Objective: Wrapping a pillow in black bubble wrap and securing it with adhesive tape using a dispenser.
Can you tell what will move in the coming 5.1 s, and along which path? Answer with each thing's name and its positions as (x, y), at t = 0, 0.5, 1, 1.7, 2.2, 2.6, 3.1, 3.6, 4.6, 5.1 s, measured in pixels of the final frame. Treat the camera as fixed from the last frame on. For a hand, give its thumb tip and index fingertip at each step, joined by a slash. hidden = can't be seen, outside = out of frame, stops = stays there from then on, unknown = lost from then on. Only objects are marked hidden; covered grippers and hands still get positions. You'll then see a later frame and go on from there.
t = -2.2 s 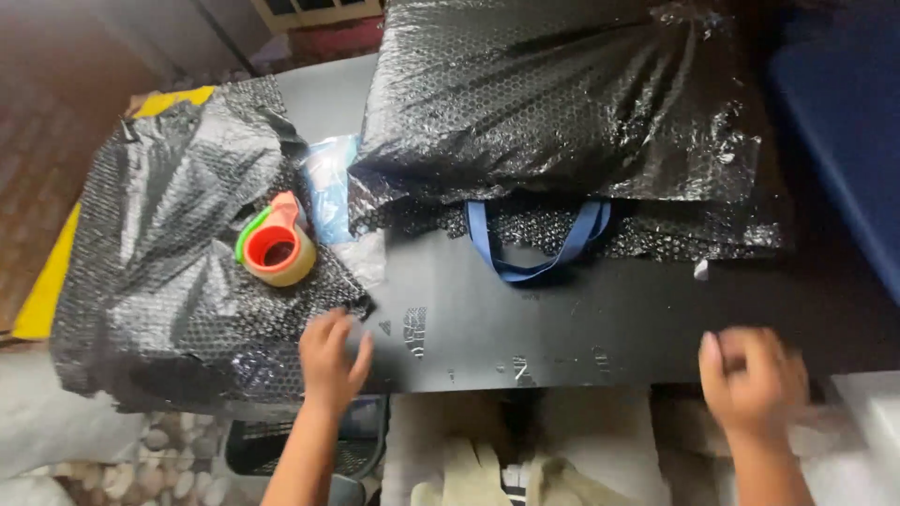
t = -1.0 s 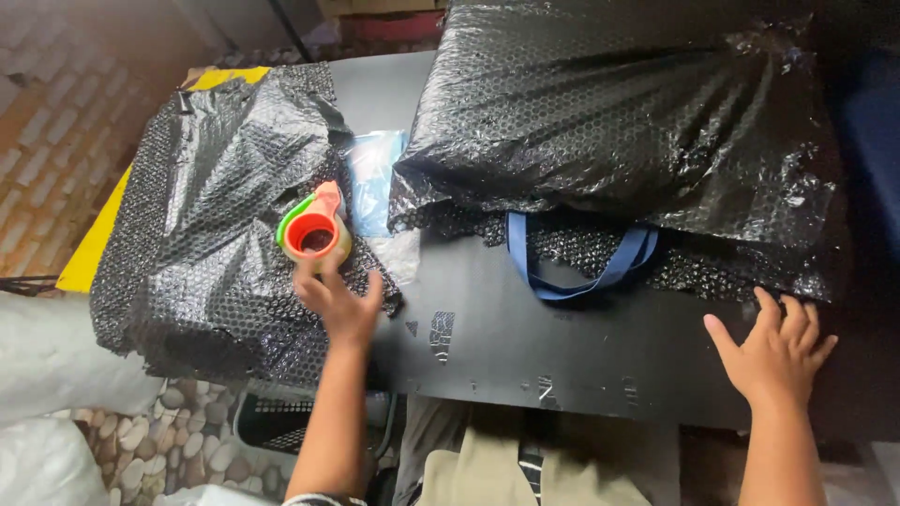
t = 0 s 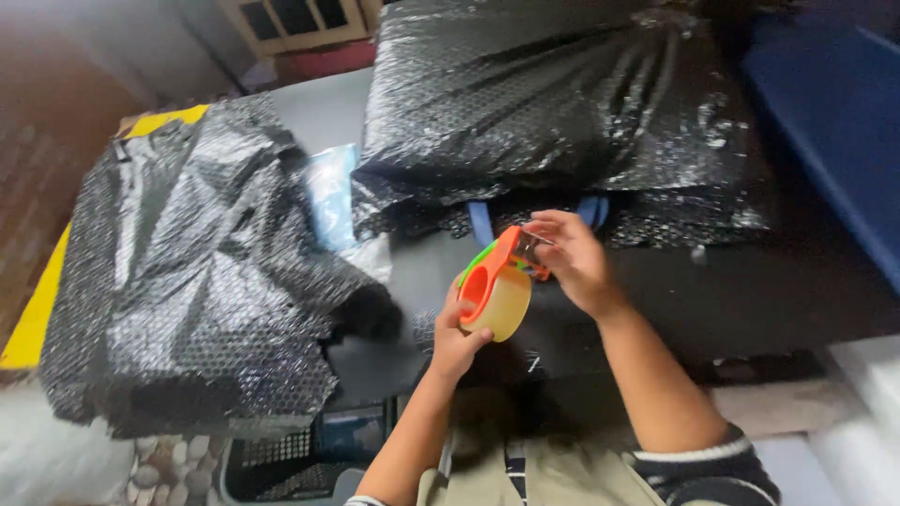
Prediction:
orange and green tape dispenser with roll: (498, 287) (501, 286) (508, 281) (511, 312) (518, 393) (523, 415) (514, 431) (519, 443) (217, 435) (196, 424)
strip of clear tape: hidden hidden hidden hidden hidden hidden (570, 388) (574, 443) (373, 404) (355, 394)
left hand: (495, 335)/(481, 310) (507, 326)/(488, 314) (517, 331)/(496, 317) (520, 358)/(490, 348) (511, 448)/(482, 434) (521, 481)/(491, 465) (501, 495)/(479, 485) outside/(470, 488) (210, 499)/(218, 446) (253, 498)/(250, 434)
right hand: (537, 253)/(539, 218) (525, 262)/(533, 228) (528, 252)/(540, 250) (545, 272)/(557, 278) (548, 362)/(568, 367) (545, 399)/(567, 402) (566, 373)/(592, 374) (562, 414)/(582, 422) (369, 395)/(373, 388) (366, 382)/(372, 350)

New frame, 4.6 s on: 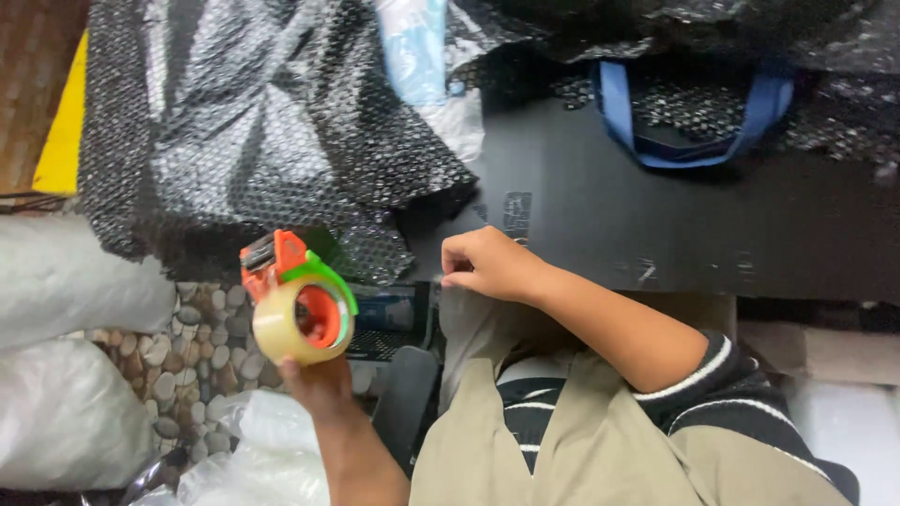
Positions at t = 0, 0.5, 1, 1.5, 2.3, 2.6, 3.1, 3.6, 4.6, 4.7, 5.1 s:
orange and green tape dispenser with roll: (300, 302) (341, 299) (448, 311) (496, 338) (504, 348) (500, 348) (503, 354) (504, 364) (519, 372) (511, 372) (515, 382)
strip of clear tape: (453, 292) (431, 278) (436, 278) stops
strip of clear tape: hidden hidden hidden hidden hidden hidden (552, 290) (555, 294) (577, 332) (573, 325) (544, 323)
left hand: (281, 360)/(282, 308) (335, 370)/(325, 304) (450, 368)/(446, 352) (501, 402)/(512, 358) (505, 413)/(498, 391) (502, 417)/(470, 393) (495, 421)/(503, 399) (490, 428)/(482, 405) (508, 432)/(477, 408) (503, 435)/(479, 413) (503, 446)/(485, 424)
right hand: (448, 283)/(454, 276) (441, 267)/(453, 234) (452, 269)/(458, 245) (493, 289)/(510, 300) (510, 316)/(531, 319) (528, 324)/(543, 333) (560, 280)/(579, 284) (552, 287)/(582, 284) (556, 316)/(586, 331) (564, 315)/(589, 328) (543, 324)/(552, 330)

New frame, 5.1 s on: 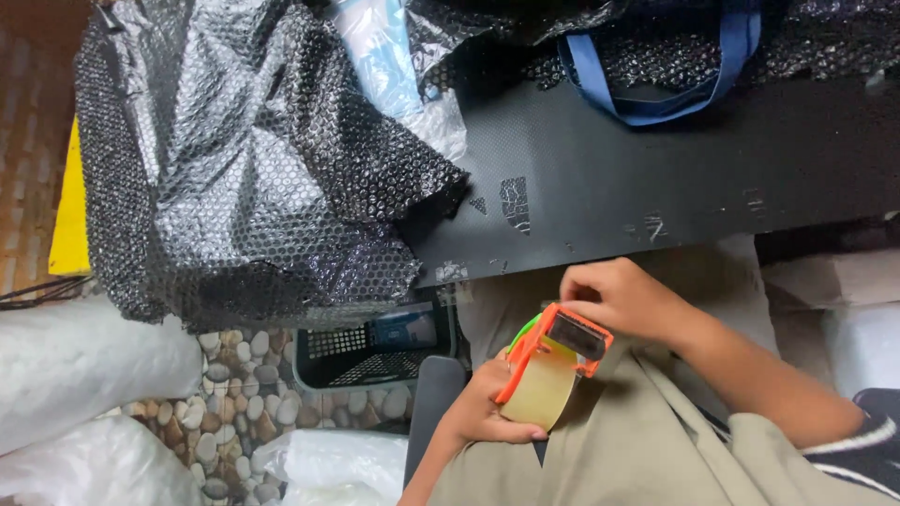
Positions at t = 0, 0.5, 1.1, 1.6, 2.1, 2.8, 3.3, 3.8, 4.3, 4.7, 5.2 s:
orange and green tape dispenser with roll: (546, 368) (545, 364) (525, 339) (533, 341) (539, 346) (526, 355) (527, 376) (534, 372) stops
strip of clear tape: (562, 304) (501, 274) stops
strip of clear tape: hidden hidden hidden hidden hidden hidden (574, 310) (580, 324) (590, 315) (590, 326) (584, 323)
left hand: (547, 435)/(524, 417) (543, 430)/(523, 410) (536, 403)/(529, 373) (548, 403)/(537, 377) (552, 397)/(533, 387) (549, 422)/(508, 402) (533, 429)/(492, 416) (542, 421)/(513, 411) (542, 420)/(505, 411) (546, 419)/(499, 407) (545, 423)/(506, 412)
right hand: (563, 307)/(573, 311) (496, 265)/(510, 255) (556, 297)/(561, 265) (552, 309)/(565, 301) (563, 302)/(574, 317) (552, 328)/(575, 335) (572, 303)/(601, 298) (565, 319)/(591, 321) (584, 300)/(618, 302) (575, 312)/(606, 316) (572, 321)/(597, 321)

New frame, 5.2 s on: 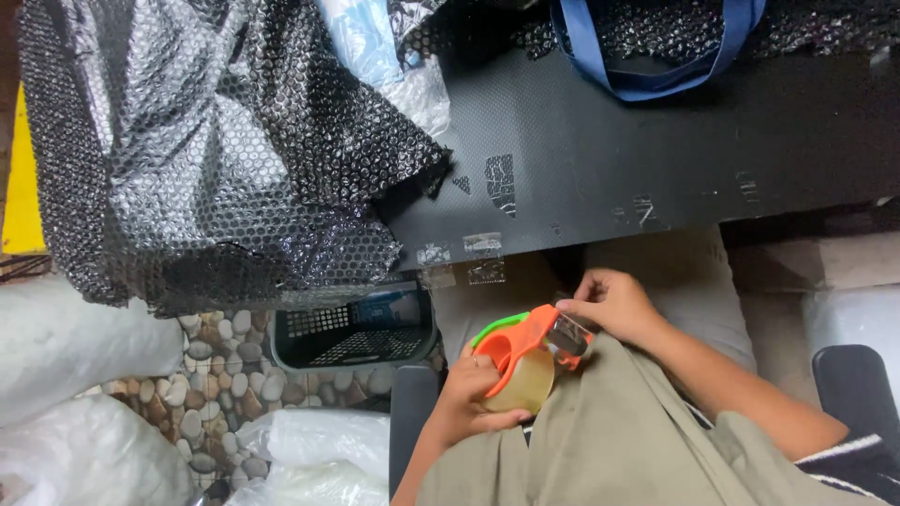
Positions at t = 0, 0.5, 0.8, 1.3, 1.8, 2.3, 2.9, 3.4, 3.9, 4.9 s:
orange and green tape dispenser with roll: (523, 360) (520, 360) (508, 355) (496, 347) (503, 348) (508, 348) (515, 347) (516, 362) (522, 363) (511, 366)
strip of clear tape: (571, 308) (538, 259) (535, 252) stops
strip of clear tape: hidden hidden hidden hidden hidden hidden hidden (580, 279) (565, 271) (542, 283)
left hand: (530, 414)/(489, 402) (526, 412)/(486, 398) (510, 409)/(486, 392) (498, 402)/(496, 375) (512, 406)/(508, 383) (511, 399)/(508, 395) (528, 416)/(509, 398) (525, 427)/(495, 410) (521, 424)/(512, 418) (509, 424)/(502, 413)
right hand: (559, 306)/(584, 306) (528, 254)/(551, 245) (525, 248)/(554, 219) (512, 322)/(521, 278) (517, 309)/(519, 316) (509, 330)/(521, 319) (552, 313)/(585, 315) (582, 268)/(618, 260) (554, 248)/(595, 244) (524, 272)/(561, 266)

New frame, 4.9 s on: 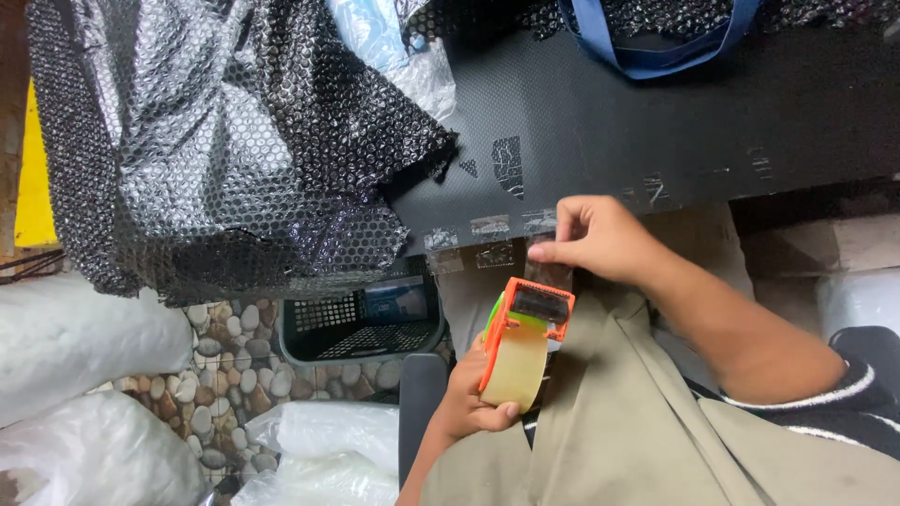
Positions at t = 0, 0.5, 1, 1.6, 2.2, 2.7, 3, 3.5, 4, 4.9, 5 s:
orange and green tape dispenser with roll: (520, 347) (541, 354) (542, 356) (541, 349) (539, 349) (528, 336) (584, 330) (674, 300) (688, 294) stops
strip of clear tape: (550, 266) (584, 292) (583, 283) (583, 289) (601, 240) (602, 235) (607, 226) stops
left hand: (519, 404)/(512, 395) (539, 402)/(514, 396) (543, 415)/(510, 398) (549, 399)/(516, 395) (540, 401)/(519, 394) (530, 407)/(552, 387) (593, 396)/(589, 380) (687, 370)/(672, 356) (699, 357)/(682, 344) (702, 350)/(683, 341) (706, 351)/(686, 336)
right hand: (531, 254)/(569, 247) (562, 287)/(599, 295) (569, 281)/(609, 286) (564, 288)/(602, 291) (591, 234)/(620, 227) (594, 230)/(626, 202) (612, 282)/(630, 234) (733, 259)/(756, 223) (773, 251)/(783, 223) (741, 256)/(763, 248) (743, 245)/(766, 245)

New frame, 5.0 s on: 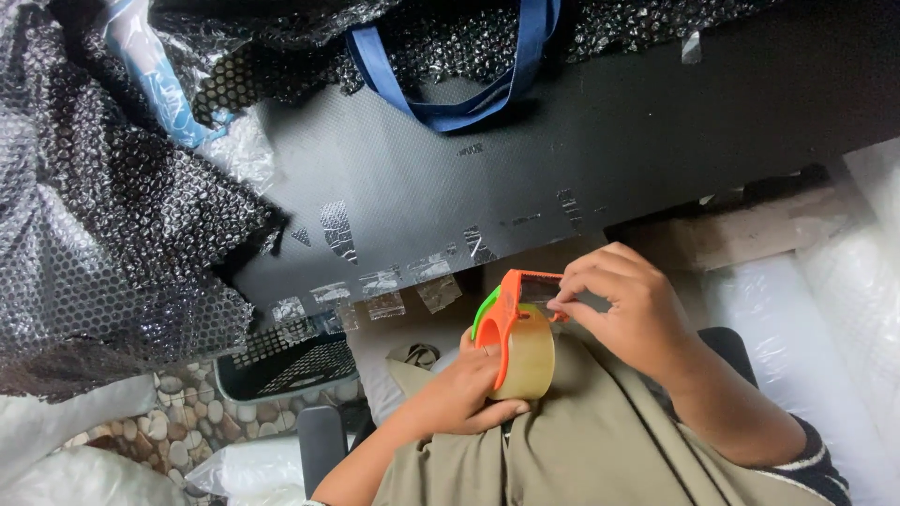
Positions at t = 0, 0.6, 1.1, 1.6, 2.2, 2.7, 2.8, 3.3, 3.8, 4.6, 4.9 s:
orange and green tape dispenser with roll: (519, 339) (508, 343) (505, 347) (504, 344) (499, 357) (498, 378) (501, 382) (502, 386) (501, 386) (486, 367) (490, 362)
strip of clear tape: hidden hidden hidden hidden (556, 286) (558, 308) (560, 315) (558, 314) (506, 279) (495, 269) (495, 269)
left hand: (525, 408)/(518, 386) (515, 408)/(507, 395) (511, 405)/(496, 399) (508, 403)/(493, 390) (498, 428)/(472, 408) (492, 451)/(464, 418) (496, 451)/(467, 417) (502, 451)/(470, 417) (495, 452)/(465, 415) (493, 442)/(480, 402) (507, 432)/(491, 394)
right hand: (549, 300)/(564, 303) (551, 298)/(552, 303) (551, 307)/(556, 311) (540, 333)/(554, 321) (568, 281)/(595, 286) (536, 289)/(577, 286) (534, 295)/(575, 293) (546, 292)/(578, 299) (493, 268)/(512, 262) (517, 348)/(538, 288) (507, 341)/(526, 321)

